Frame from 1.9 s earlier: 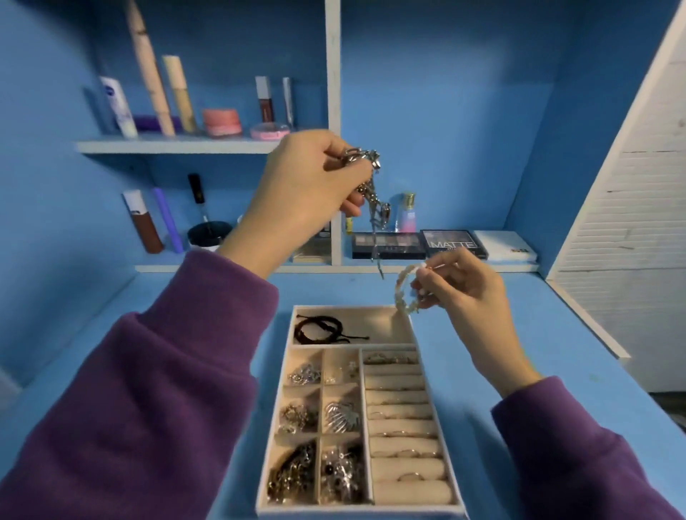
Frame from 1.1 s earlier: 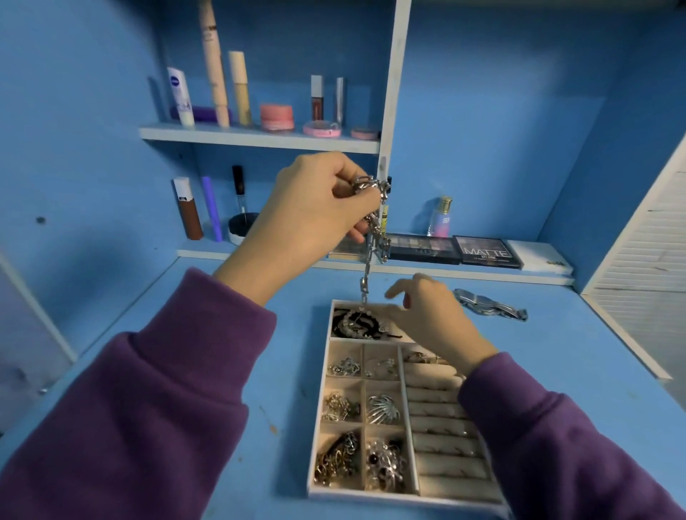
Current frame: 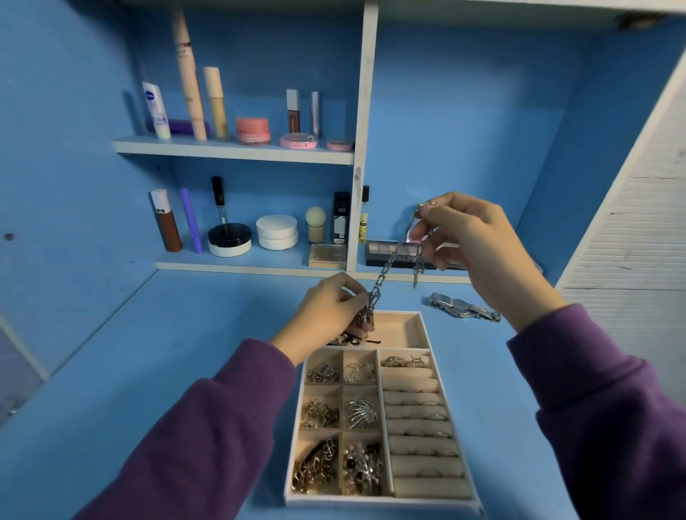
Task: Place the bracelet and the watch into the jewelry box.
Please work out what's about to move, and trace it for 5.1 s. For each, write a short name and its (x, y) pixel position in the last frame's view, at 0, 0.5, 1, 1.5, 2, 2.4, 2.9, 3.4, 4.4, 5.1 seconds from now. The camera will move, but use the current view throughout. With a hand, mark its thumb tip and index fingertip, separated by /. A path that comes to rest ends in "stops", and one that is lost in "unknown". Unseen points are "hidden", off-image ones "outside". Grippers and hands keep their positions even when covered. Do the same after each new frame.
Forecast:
silver chain bracelet bunch: (386, 273) (397, 265) (376, 273) (383, 301) (384, 288) (372, 316) (365, 333) stops
silver metal wristwatch: (462, 308) (462, 308) (462, 308) (462, 308) (462, 308) (462, 308) (462, 308) (452, 302) (371, 272) (372, 279)
left hand: (368, 292)/(367, 297) (392, 304)/(396, 284) (380, 223)/(391, 230) (389, 251)/(397, 250) (354, 326)/(363, 323) (343, 313)/(351, 310) (339, 315)/(371, 315) (343, 301)/(381, 306) (367, 274)/(372, 277) (361, 274)/(369, 258)
right hand: (421, 211)/(421, 221) (415, 196)/(414, 206) (403, 270)/(402, 279) (383, 267)/(376, 278) (395, 222)/(385, 235) (365, 261)/(363, 270) (397, 325)/(374, 331) (451, 308)/(457, 294) (387, 286)/(379, 280) (401, 288)/(398, 303)

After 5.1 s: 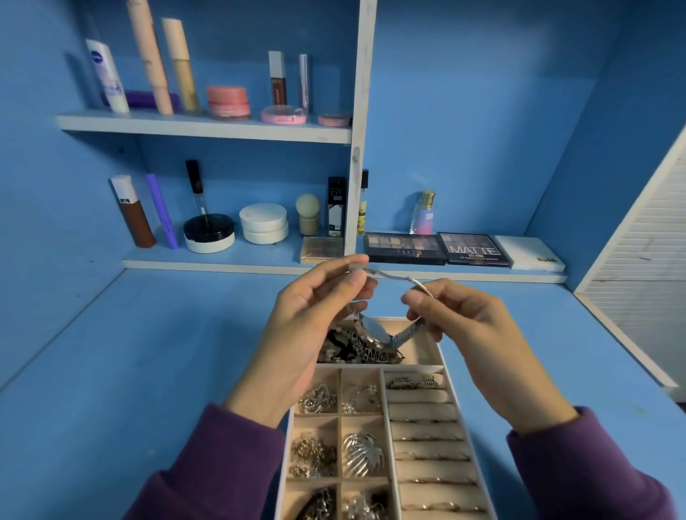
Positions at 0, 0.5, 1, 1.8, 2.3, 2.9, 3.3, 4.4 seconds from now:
silver metal wristwatch: (386, 311) (402, 322) (407, 340) (416, 356) (409, 355) (380, 309) (422, 343) (408, 340)
left hand: (363, 281)/(372, 259) (379, 284)/(383, 295) (391, 295)/(404, 281) (421, 331)/(425, 351) (415, 320)/(428, 331) (360, 281)/(376, 273) (415, 298)/(426, 283) (391, 320)/(391, 307)
right hand: (414, 299)/(408, 315) (424, 296)/(419, 306) (423, 296)/(399, 270) (431, 304)/(403, 257) (419, 307)/(395, 267) (374, 339)/(382, 325) (412, 311)/(395, 325) (415, 328)/(412, 320)

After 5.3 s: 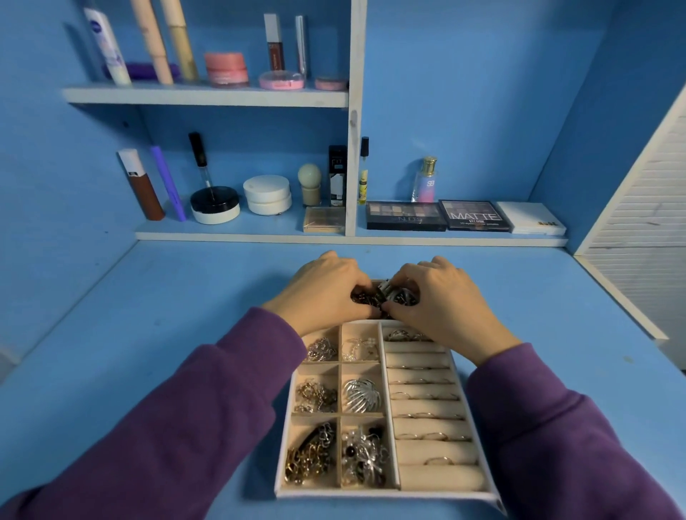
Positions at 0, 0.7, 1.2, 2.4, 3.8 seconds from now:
white compartment jewelry box: (379, 377) (379, 377) (379, 377) (379, 377) (373, 353)
left hand: (382, 303)/(377, 290) (375, 293)/(372, 293) (322, 278)/(361, 288) (330, 286)/(355, 290) (268, 329)/(277, 294)
right hand: (382, 294)/(389, 275) (384, 298)/(389, 283) (416, 284)/(399, 283) (438, 286)/(426, 277) (462, 308)/(452, 270)

